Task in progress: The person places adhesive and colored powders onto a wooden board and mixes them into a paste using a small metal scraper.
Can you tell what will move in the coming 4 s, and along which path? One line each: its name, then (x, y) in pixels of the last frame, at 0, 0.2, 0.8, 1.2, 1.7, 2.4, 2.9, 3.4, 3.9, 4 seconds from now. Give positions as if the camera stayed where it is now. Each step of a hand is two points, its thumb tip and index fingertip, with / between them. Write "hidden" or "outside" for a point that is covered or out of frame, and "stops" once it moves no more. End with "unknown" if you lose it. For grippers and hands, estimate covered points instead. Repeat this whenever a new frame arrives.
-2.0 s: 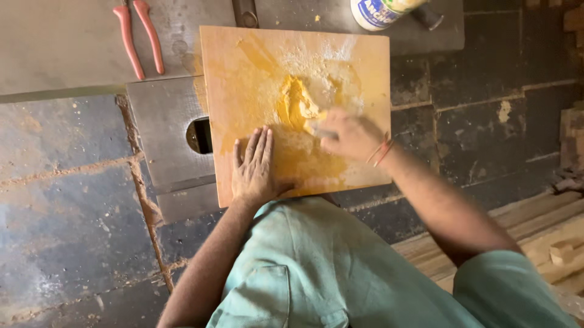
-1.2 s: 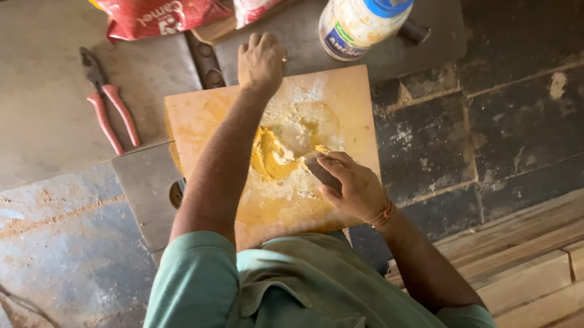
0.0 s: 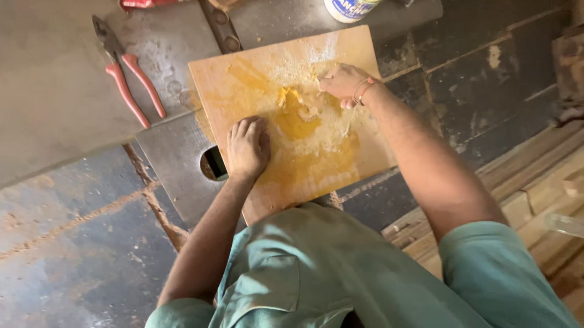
small metal scraper: (325, 80) (333, 105) (320, 114) (327, 124) (307, 133) (315, 127) (318, 117) (312, 99) (312, 84) (307, 115)
right hand: (325, 84)/(327, 89) (322, 93)/(325, 105) (322, 109)/(311, 107) (325, 130)/(316, 121) (313, 130)/(312, 130) (321, 135)/(315, 120) (320, 122)/(312, 112) (311, 109)/(308, 102) (315, 105)/(314, 96) (308, 132)/(312, 115)

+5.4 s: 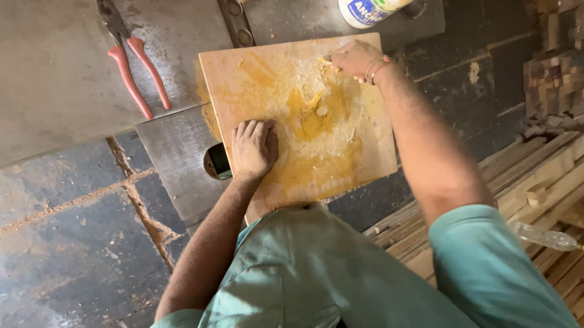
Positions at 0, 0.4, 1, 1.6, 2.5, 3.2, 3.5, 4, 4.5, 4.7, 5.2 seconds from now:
small metal scraper: (331, 62) (324, 120) (307, 126) (365, 52) (343, 138) (333, 160) (355, 152) (343, 147) (353, 137) (356, 173) (382, 134)
left hand: (274, 131)/(274, 123) (276, 131)/(275, 123) (275, 130)/(275, 121) (276, 133)/(274, 124) (270, 137)/(268, 127) (280, 151)/(279, 143) (283, 180)/(281, 172) (283, 216)/(279, 214) (310, 228)/(301, 223) outside outside
right hand: (339, 68)/(340, 71) (329, 123)/(328, 125) (308, 143)/(312, 122) (362, 43)/(364, 52) (344, 117)/(339, 129) (341, 176)/(331, 153) (370, 172)/(352, 169) (366, 163)/(351, 155) (377, 155)/(368, 150) (387, 168)/(381, 169) (403, 139)/(388, 130)

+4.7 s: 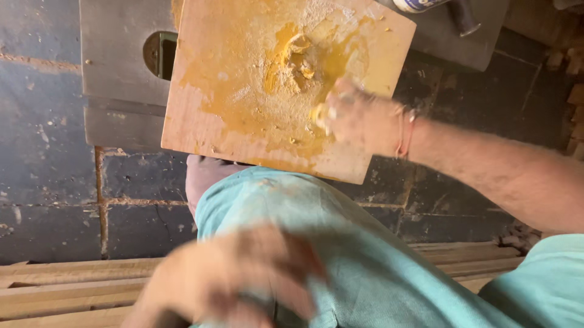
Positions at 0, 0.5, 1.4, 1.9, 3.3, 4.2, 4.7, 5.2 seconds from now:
small metal scraper: (325, 115) (369, 67) (340, 128) (397, 83) outside (324, 39) (354, 34) (344, 25)
left hand: (274, 302)/(296, 277) outside (286, 98)/(277, 73) (280, 59)/(279, 39) (281, 60)/(279, 25) (285, 59)/(280, 11) (282, 65)/(277, 18) (284, 63)/(280, 17)
right hand: (360, 122)/(354, 121) (390, 82)/(378, 64) (343, 130)/(343, 123) (391, 56)/(384, 72) (359, 13)/(359, 20) (311, 61)/(332, 37) (352, 39)/(354, 34) (340, 25)/(347, 55)

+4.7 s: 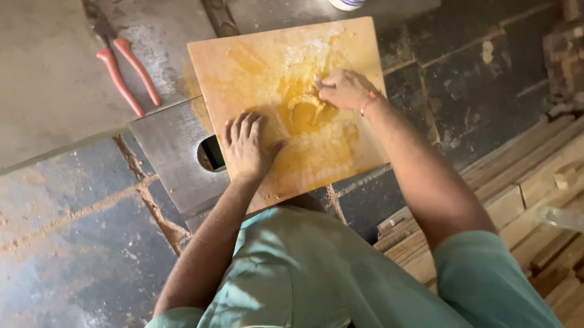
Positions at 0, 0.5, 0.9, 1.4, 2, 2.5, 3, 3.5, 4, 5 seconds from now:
small metal scraper: (321, 84) (312, 87) (304, 137) (310, 119) (296, 62) (323, 84) (320, 126) (313, 130) (306, 116) (322, 76)
left hand: (282, 139)/(262, 111) (283, 136)/(263, 109) (269, 129)/(264, 111) (269, 128)/(263, 110) (270, 130)/(263, 110) (268, 126)/(262, 108) (271, 125)/(262, 107) stops
right hand: (322, 89)/(321, 82) (309, 90)/(325, 105) (301, 135)/(311, 133) (307, 134)/(316, 113) (297, 71)/(300, 71) (321, 92)/(329, 98) (322, 121)/(321, 120) (316, 146)/(318, 136) (310, 127)/(310, 121) (325, 102)/(324, 84)

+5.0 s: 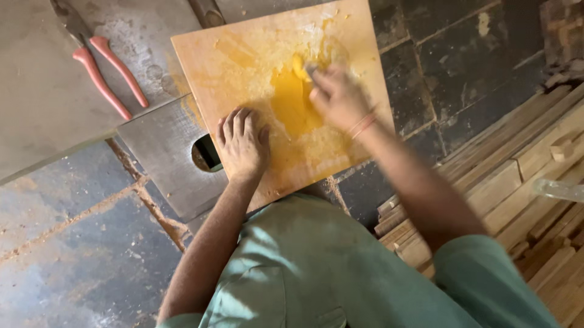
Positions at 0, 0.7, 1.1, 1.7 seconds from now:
small metal scraper: (313, 74) (299, 99) (328, 92) (373, 111)
left hand: (267, 129)/(255, 111) (266, 130)/(262, 112) (270, 132)/(267, 116) (276, 136)/(270, 123)
right hand: (317, 99)/(315, 81) (298, 104)/(303, 105) (332, 100)/(332, 95) (368, 114)/(351, 113)

